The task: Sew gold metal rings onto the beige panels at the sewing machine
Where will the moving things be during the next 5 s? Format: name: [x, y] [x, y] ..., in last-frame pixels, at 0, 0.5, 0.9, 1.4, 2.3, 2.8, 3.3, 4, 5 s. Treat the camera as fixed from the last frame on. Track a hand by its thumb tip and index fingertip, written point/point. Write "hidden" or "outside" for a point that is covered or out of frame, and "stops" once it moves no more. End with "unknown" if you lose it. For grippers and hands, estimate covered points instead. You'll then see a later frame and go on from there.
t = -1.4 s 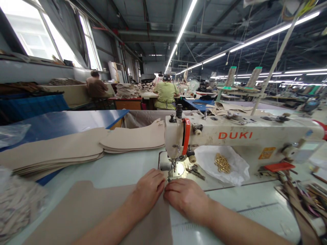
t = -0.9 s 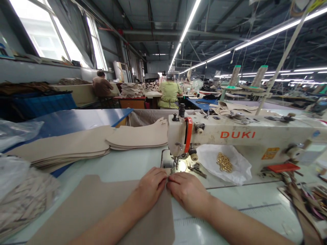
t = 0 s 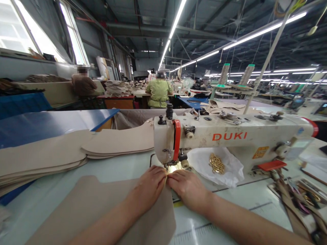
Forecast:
beige panel: [106, 212] [108, 209] [108, 210] [106, 213] [110, 206] [110, 205] [94, 224] outside [123, 142]
right hand: [169, 189]/[169, 188] [169, 186]/[169, 185] [169, 185]/[169, 185] [169, 193]/[168, 193] [168, 192]/[167, 191] [169, 191]/[167, 191] [161, 202]/[162, 203] [159, 212]/[153, 204] [162, 205]/[154, 206]

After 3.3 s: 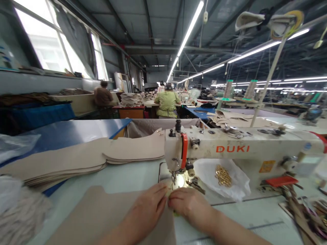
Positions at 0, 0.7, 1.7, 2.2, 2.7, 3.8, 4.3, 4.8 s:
beige panel: [113, 219] [55, 242] [134, 150] [129, 152] stops
beige panel: [59, 157] [59, 157] [59, 157] [59, 157] [58, 158] [46, 155] [108, 229] [109, 241]
left hand: [165, 197]/[171, 189] [67, 237]/[95, 213] [112, 165]/[109, 152] [88, 168]/[86, 162] [87, 168]/[86, 163] [68, 153]/[68, 149] outside outside
right hand: [169, 207]/[170, 208] [168, 214]/[162, 206] [171, 209]/[163, 210] [170, 210]/[165, 211] [171, 209]/[165, 211] [170, 210]/[165, 211] [168, 218]/[161, 202] [157, 242]/[148, 226]

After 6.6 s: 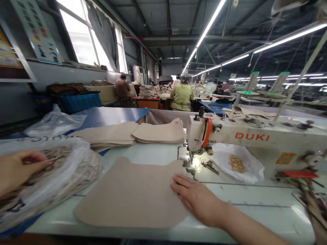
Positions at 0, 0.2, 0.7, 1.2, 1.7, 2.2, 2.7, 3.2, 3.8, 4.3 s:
beige panel: [135, 193] [134, 193] [137, 181] [148, 170] [150, 170] [148, 171] [140, 176] [138, 179] stops
small beige fabric tab: hidden hidden [184, 178] [188, 170] [184, 163] [183, 162] [185, 164] [185, 165] [182, 167] [181, 168]
gold metal ring: hidden hidden hidden hidden hidden hidden [202, 165] [187, 163] [184, 167] [184, 167]
right hand: [180, 197]/[170, 185] [182, 198]/[172, 186] [185, 181]/[178, 178] [191, 170]/[189, 172] [231, 162]/[231, 166] unknown

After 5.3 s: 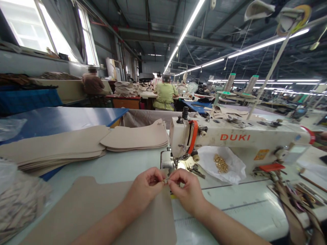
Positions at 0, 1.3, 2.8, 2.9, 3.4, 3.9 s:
beige panel: [105, 211] [105, 211] [102, 219] [103, 219] [104, 216] [104, 213]
left hand: [166, 183]/[162, 184] [166, 182]/[160, 183] [163, 182]/[166, 189] stops
right hand: [171, 182]/[172, 186] [172, 182]/[167, 186] [167, 176]/[169, 180] [169, 177]/[170, 182] [176, 197]/[172, 196] [169, 198]/[169, 201]

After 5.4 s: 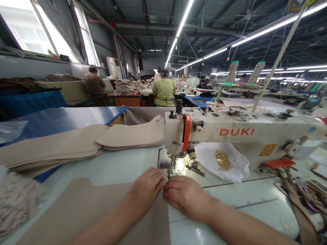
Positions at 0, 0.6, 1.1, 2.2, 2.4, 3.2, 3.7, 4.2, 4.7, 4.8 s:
beige panel: [100, 214] [99, 216] [107, 207] [124, 187] [123, 186] [118, 194] [120, 191] stops
left hand: [162, 178]/[164, 185] [162, 181]/[166, 184] [167, 176]/[171, 180] [173, 165]/[176, 169] [173, 165]/[175, 169] [170, 172]/[175, 168] [169, 175]/[176, 171] [168, 173]/[175, 168] stops
right hand: [166, 198]/[164, 201] [165, 193]/[165, 194] [171, 189]/[173, 190] [176, 178]/[176, 178] [176, 177]/[176, 177] [176, 182]/[175, 181] [175, 183]/[176, 183] [175, 179]/[175, 180] stops

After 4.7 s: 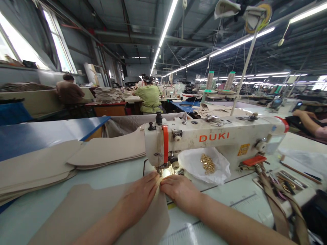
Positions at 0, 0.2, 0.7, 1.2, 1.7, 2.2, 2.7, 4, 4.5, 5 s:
beige panel: [101, 216] [100, 217] outside outside [112, 147] [115, 149] [112, 151] stops
beige panel: [31, 163] [31, 163] [31, 163] [31, 163] [31, 163] [31, 163] [31, 163] [12, 173] [14, 173] [10, 163]
left hand: [155, 188]/[162, 179] [156, 186]/[162, 179] [144, 206]/[152, 191] outside [121, 150]/[126, 144] [88, 166]/[83, 152] [37, 181]/[34, 176] [27, 186]/[32, 184] [43, 184]/[45, 177] outside
right hand: [162, 194]/[161, 195] [161, 194]/[160, 194] [151, 213]/[150, 214] [154, 212]/[147, 208] [157, 204]/[150, 204] [158, 206]/[150, 208] [157, 208]/[152, 207] stops

